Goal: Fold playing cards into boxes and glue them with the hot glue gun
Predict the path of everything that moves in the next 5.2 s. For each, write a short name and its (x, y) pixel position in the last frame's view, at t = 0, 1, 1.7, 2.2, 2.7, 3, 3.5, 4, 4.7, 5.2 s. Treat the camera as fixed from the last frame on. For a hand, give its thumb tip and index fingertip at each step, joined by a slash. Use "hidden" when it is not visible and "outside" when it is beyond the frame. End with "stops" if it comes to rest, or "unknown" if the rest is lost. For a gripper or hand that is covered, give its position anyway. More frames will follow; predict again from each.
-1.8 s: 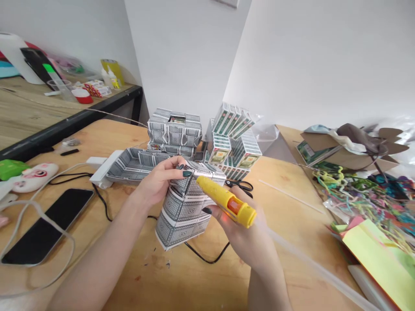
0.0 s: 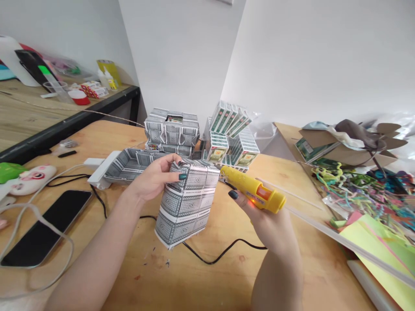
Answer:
grey patterned playing-card box: (187, 202) (186, 203) (186, 202) (189, 200) (188, 202) (183, 206) (176, 208) (172, 208) stops
yellow hot glue gun: (254, 190) (256, 196) (248, 215) stops
left hand: (186, 178)/(179, 166) (188, 179)/(176, 166) (191, 180)/(182, 165) (196, 185)/(192, 169) (197, 179)/(192, 164) (194, 181)/(191, 166) (190, 180)/(185, 165) (187, 182)/(182, 167) (188, 182)/(186, 168) (190, 184)/(185, 157)
right hand: (234, 192)/(237, 192) (247, 198)/(245, 197) (252, 210)/(255, 217) (192, 195)/(192, 162) (189, 195)/(193, 162) (186, 189)/(189, 163) (184, 191)/(186, 166) (186, 192)/(184, 170) (188, 193)/(185, 169) (188, 193)/(198, 162)

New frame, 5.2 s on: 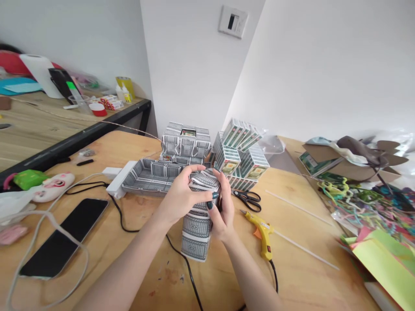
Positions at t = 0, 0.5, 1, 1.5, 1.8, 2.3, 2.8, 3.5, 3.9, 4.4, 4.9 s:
grey patterned playing-card box: (198, 217) (206, 190) (213, 199) (214, 201) (216, 201) (216, 202) (216, 202) (213, 194) (215, 196) (204, 210) (206, 230)
left hand: (214, 195)/(206, 170) (216, 206)/(214, 165) (221, 218)/(228, 175) (222, 222)/(234, 179) (223, 221)/(234, 179) (222, 221)/(233, 178) (221, 218)/(232, 178) (219, 210)/(225, 172) (220, 210)/(227, 175) (219, 192)/(216, 170) (214, 200)/(220, 177)
right hand: (211, 204)/(221, 175) (225, 200)/(235, 170) (226, 204)/(227, 187) (226, 210)/(225, 194) (228, 209)/(225, 195) (228, 206)/(227, 195) (229, 203)/(225, 194) (226, 197)/(226, 189) (227, 197)/(226, 195) (236, 190)/(234, 180) (221, 205)/(219, 188)

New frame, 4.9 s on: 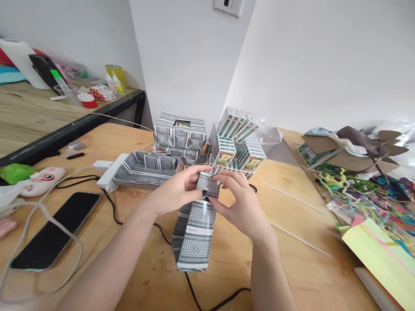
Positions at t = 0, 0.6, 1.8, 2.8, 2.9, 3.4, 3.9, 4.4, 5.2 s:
grey patterned playing-card box: (196, 222) (199, 225) (196, 227) (197, 227) (197, 227) (197, 227) (191, 221) (191, 207) (197, 200)
left hand: (205, 192)/(212, 168) (208, 202)/(215, 179) (202, 198)/(202, 190) (203, 198)/(203, 188) (203, 198)/(202, 189) (201, 196)/(201, 188) (202, 190)/(202, 178) (200, 181)/(198, 160) (200, 203)/(209, 183)
right hand: (213, 197)/(210, 180) (217, 200)/(214, 183) (214, 195)/(208, 186) (214, 196)/(211, 188) (214, 196)/(211, 188) (213, 195)/(210, 187) (211, 190)/(208, 178) (205, 211)/(199, 190) (210, 203)/(214, 191)

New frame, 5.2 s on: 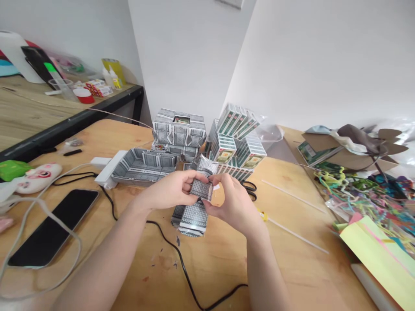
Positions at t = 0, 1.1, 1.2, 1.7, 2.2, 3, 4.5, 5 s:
grey patterned playing-card box: (196, 198) (197, 209) (197, 209) (197, 208) (198, 204) (196, 205) (194, 210) (193, 213)
left hand: (199, 201)/(209, 181) (195, 209)/(203, 201) (196, 209)/(203, 201) (195, 207)/(206, 197) (198, 204)/(206, 186) (195, 203)/(204, 182) (198, 207)/(199, 195) (197, 209)/(197, 198)
right hand: (209, 201)/(214, 189) (210, 208)/(216, 202) (210, 208)/(215, 202) (210, 205)/(212, 200) (211, 202)/(217, 198) (209, 204)/(217, 198) (208, 205)/(214, 196) (208, 207)/(211, 200)

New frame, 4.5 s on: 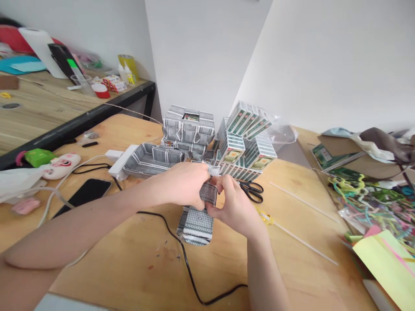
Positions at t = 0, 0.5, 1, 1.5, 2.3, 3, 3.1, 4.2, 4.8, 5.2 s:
grey patterned playing-card box: (199, 207) (198, 211) (197, 210) (197, 211) (196, 212) (197, 211) (197, 211) (195, 209) (194, 211) (190, 205)
left hand: (203, 205)/(205, 193) (202, 207)/(202, 196) (201, 203)/(200, 198) (200, 201)/(201, 196) (198, 205)/(199, 196) (203, 205)/(199, 193) (203, 204)/(199, 193) (195, 209)/(198, 193) (193, 206)/(195, 196) (188, 202)/(188, 189)
right hand: (213, 204)/(219, 196) (213, 205)/(216, 199) (211, 203)/(214, 202) (210, 203)/(211, 200) (207, 207)/(202, 193) (205, 206)/(205, 196) (206, 206)/(205, 196) (207, 206)/(207, 198) (206, 205)/(204, 198) (198, 207)/(197, 191)

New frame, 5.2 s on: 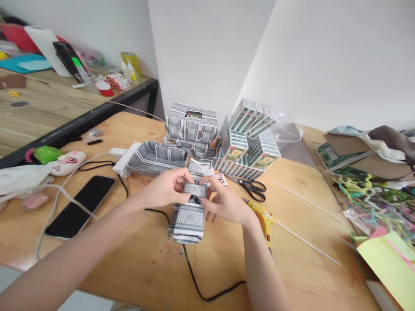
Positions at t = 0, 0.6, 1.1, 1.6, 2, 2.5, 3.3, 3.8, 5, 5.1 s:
left hand: (191, 200)/(191, 187) (192, 202)/(191, 187) (194, 201)/(192, 186) (194, 202)/(194, 185) (195, 201)/(194, 185) (193, 195)/(192, 179) (190, 199)/(193, 185) (194, 196)/(194, 182) (202, 204)/(195, 181) (200, 205)/(194, 182)
right hand: (201, 205)/(199, 189) (202, 205)/(201, 194) (205, 204)/(205, 186) (204, 204)/(207, 190) (205, 203)/(205, 193) (206, 203)/(207, 184) (205, 201)/(205, 190) (206, 198)/(206, 182) (212, 172)/(207, 169) (212, 172)/(207, 168)

